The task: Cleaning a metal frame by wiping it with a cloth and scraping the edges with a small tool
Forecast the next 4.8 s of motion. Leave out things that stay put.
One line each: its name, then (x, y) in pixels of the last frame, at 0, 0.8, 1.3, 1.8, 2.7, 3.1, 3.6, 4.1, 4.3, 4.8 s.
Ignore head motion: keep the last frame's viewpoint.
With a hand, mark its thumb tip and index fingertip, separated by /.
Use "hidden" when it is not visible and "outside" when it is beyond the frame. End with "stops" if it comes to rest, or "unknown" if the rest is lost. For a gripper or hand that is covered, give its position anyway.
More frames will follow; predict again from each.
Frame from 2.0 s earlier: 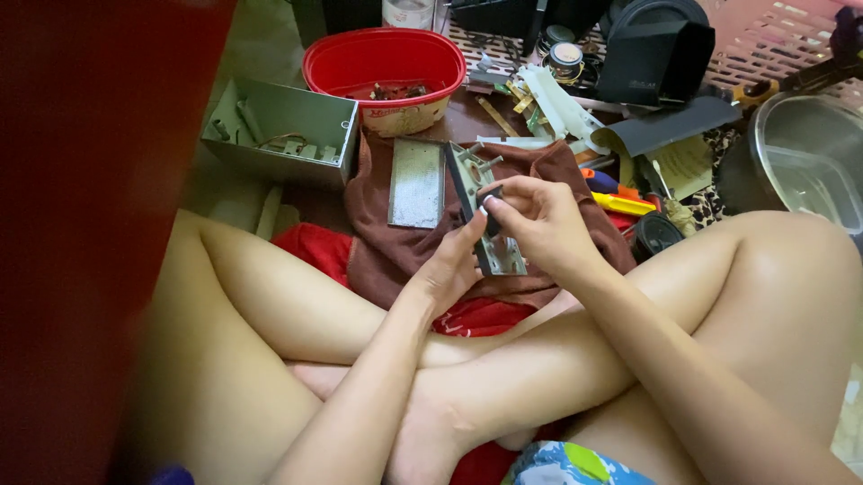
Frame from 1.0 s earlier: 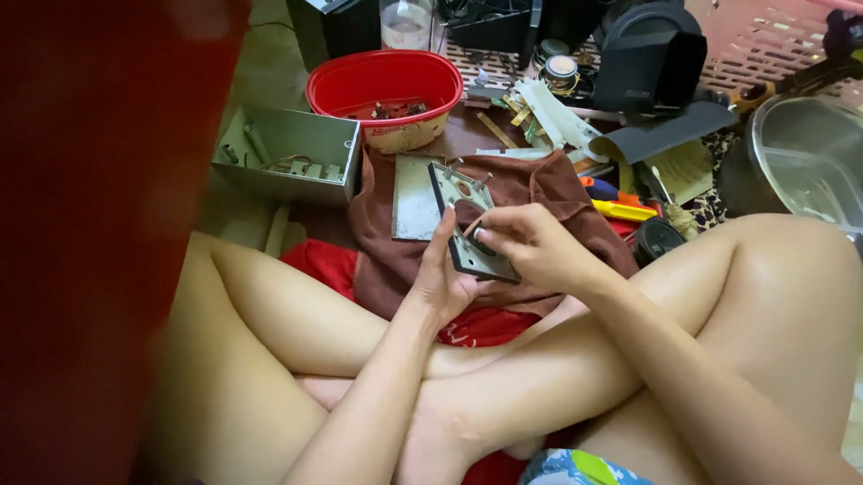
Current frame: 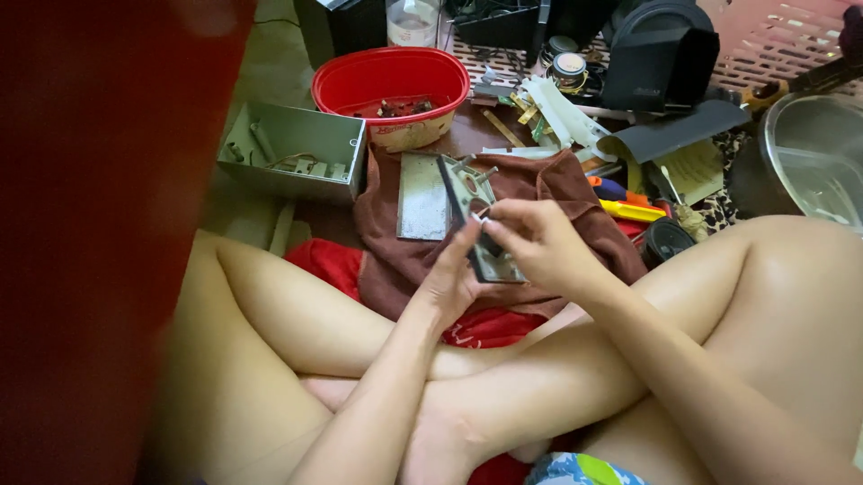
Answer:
gray frame with round opening: (476, 220) (476, 224) (482, 223) (510, 238) (531, 261) (530, 259) (529, 260) (520, 253) (526, 260) (517, 254)
small black and yellow sandpaper piece: (488, 230) (487, 231) (499, 232) (519, 223) hidden hidden hidden hidden hidden hidden
left hand: (473, 217)/(501, 216) (520, 249)/(501, 211) (504, 223)/(507, 221) (548, 300)/(501, 196) (507, 234)/(538, 210) (497, 235)/(525, 203) (493, 239)/(527, 203) (473, 251)/(509, 196) (476, 256)/(517, 200) (479, 258)/(500, 192)
right hand: (488, 225)/(476, 225) (496, 220)/(484, 226) (501, 218)/(492, 217) (520, 203)/(515, 201) (525, 208)/(519, 210) (536, 199)/(526, 203) (538, 206)/(533, 204) (527, 199)/(520, 192) (536, 199)/(529, 191) (523, 200)/(518, 190)

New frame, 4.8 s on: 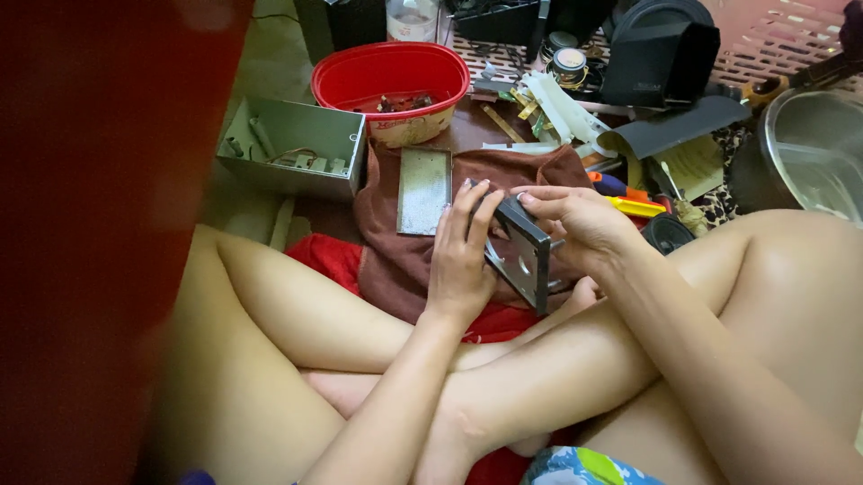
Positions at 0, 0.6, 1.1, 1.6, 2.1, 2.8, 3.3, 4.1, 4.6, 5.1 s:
gray frame with round opening: (516, 252) (514, 244) (499, 219) (462, 217) (456, 204) (450, 204) (455, 211) (458, 202) (467, 220) (466, 219)
small black and yellow sandpaper piece: hidden hidden hidden (527, 188) (506, 204) (478, 226) (476, 228) (490, 197) (493, 172) (487, 183)
left hand: (478, 257)/(499, 190) (499, 258)/(486, 190) (536, 269)/(469, 195) (503, 233)/(474, 204) (434, 152)/(486, 198) (422, 153)/(484, 198) (433, 155)/(488, 216) (426, 155)/(482, 202) (417, 196)/(500, 228) (415, 190)/(498, 226)
right hand: (522, 198)/(517, 188) (513, 205)/(505, 196) (514, 201)/(508, 193) (530, 166)/(526, 166) (491, 229)/(475, 236) (515, 223)/(490, 237) (503, 220)/(469, 232) (499, 184)/(482, 181) (500, 187)/(509, 186) (511, 197)/(505, 203)

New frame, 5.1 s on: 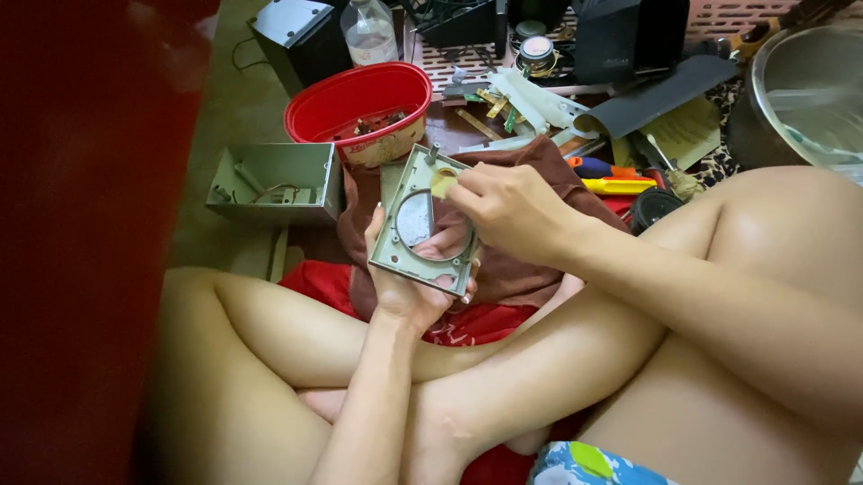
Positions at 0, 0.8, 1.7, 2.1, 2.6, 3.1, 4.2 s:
gray frame with round opening: (427, 222) (442, 228) (444, 230) (437, 231) (416, 221) (413, 224) (406, 221)
small black and yellow sandpaper piece: (442, 185) (439, 179) (440, 186) (420, 250) (451, 183) (447, 190) (436, 204)
left hand: (372, 203)/(462, 224) (395, 210)/(490, 232) (398, 207)/(487, 234) (391, 205)/(452, 215) (364, 210)/(460, 225) (362, 211)/(458, 230) (353, 213)/(445, 223)
right hand: (468, 194)/(464, 201) (470, 189)/(459, 191) (466, 198)/(464, 205) (452, 253)/(440, 264) (459, 195)/(466, 201) (460, 202)/(464, 206) (456, 217)/(456, 221)

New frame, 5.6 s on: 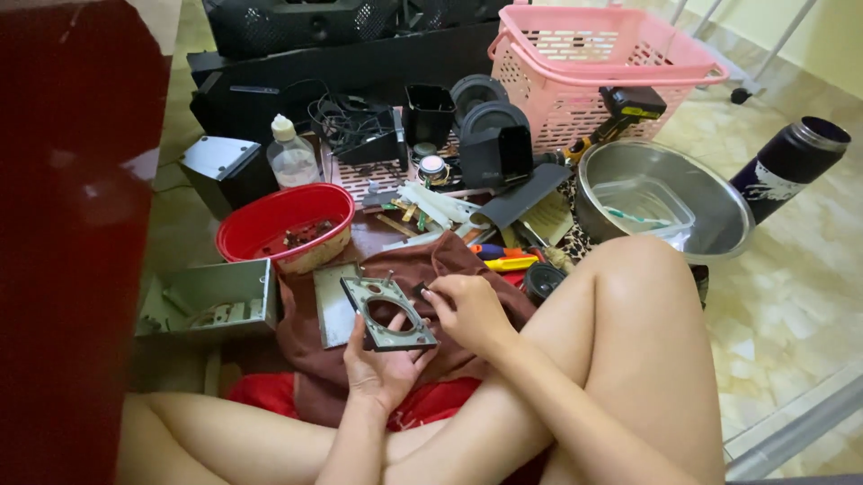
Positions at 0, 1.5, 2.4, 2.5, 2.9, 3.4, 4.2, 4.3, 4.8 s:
gray frame with round opening: (387, 313) (394, 314) (394, 317) (397, 317) (404, 313) stops
small black and yellow sandpaper piece: (421, 291) (407, 335) (396, 339) (404, 342) (400, 334) (404, 332) (404, 330) (406, 324) (401, 331)
left hand: (361, 314)/(409, 304) (360, 316)/(409, 317) (358, 318)/(406, 313) (363, 314)/(408, 315) (372, 314)/(408, 323) (376, 315)/(407, 323) (376, 314)/(408, 314) stops
right hand: (428, 294)/(429, 300) (409, 334)/(414, 344) (403, 341)/(404, 347) (410, 343)/(411, 347) (400, 335)/(391, 338) (407, 323)/(395, 324) (411, 315)/(400, 318) (414, 311)/(405, 312) (404, 324)/(394, 323)

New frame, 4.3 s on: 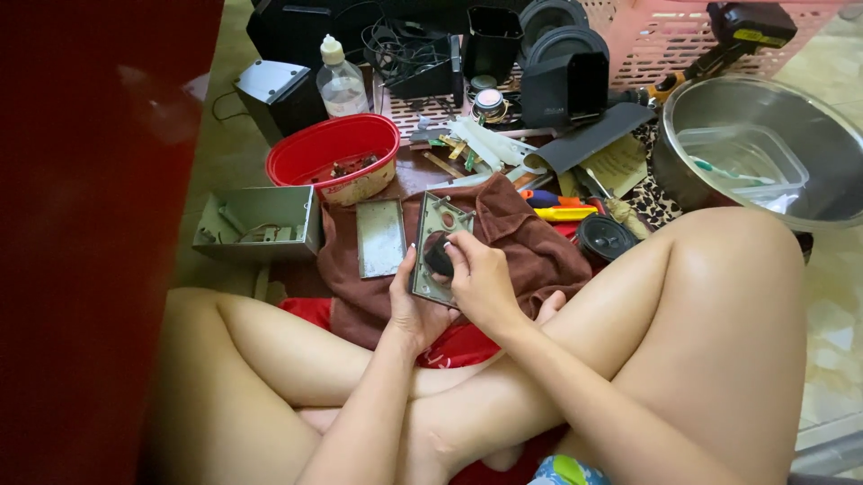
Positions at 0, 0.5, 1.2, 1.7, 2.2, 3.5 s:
left hand: (411, 253)/(445, 259) (409, 245)/(443, 253) (409, 247)/(442, 252) (406, 245)/(440, 251) (407, 245)/(439, 253) (445, 262)/(455, 257)
right hand: (449, 246)/(440, 247) (437, 259)/(429, 258) (435, 263)/(426, 261) (438, 262)/(429, 258) (435, 266)/(427, 262) (457, 244)/(452, 239)

